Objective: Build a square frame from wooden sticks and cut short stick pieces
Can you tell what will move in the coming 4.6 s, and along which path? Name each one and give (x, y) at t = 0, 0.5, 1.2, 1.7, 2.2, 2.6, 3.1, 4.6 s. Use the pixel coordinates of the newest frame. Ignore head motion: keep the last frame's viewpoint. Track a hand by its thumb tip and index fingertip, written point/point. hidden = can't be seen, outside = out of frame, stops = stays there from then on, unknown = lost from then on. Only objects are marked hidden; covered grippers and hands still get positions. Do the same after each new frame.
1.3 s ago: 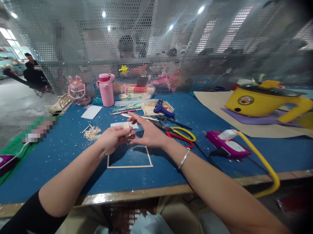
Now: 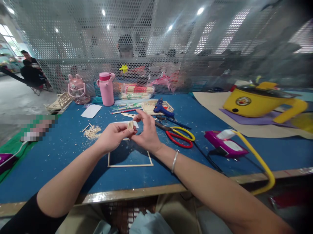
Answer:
bundle of short wooden sticks: (131, 126) (131, 129) (131, 129) (131, 127) (131, 129) (130, 127) (130, 129) (127, 132)
scissors with red and yellow handles: (173, 132) (173, 132) (173, 132) (173, 132) (173, 132) (173, 132) (168, 131) (152, 135)
left hand: (136, 130)/(138, 130) (137, 132)/(138, 134) (139, 132)/(139, 134) (138, 131)/(137, 132) (138, 132)/(136, 132) (135, 131)/(135, 130) (136, 133)/(136, 132) (134, 137)/(134, 137)
right hand: (129, 131)/(134, 110) (132, 130)/(129, 127) (130, 130)/(128, 129) (133, 126)/(129, 119) (141, 125)/(128, 123) (147, 122)/(132, 117) (175, 138)/(170, 130) (146, 143)/(141, 139)

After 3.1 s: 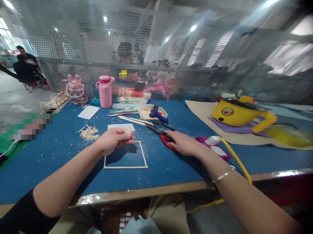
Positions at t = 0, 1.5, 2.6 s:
scissors with red and yellow handles: (162, 135) (149, 137) (151, 139)
left hand: (133, 135)/(133, 134) (132, 139)/(132, 139) (133, 141)/(132, 141)
right hand: (169, 142)/(164, 134) (144, 145)/(138, 140) (149, 145)/(141, 144)

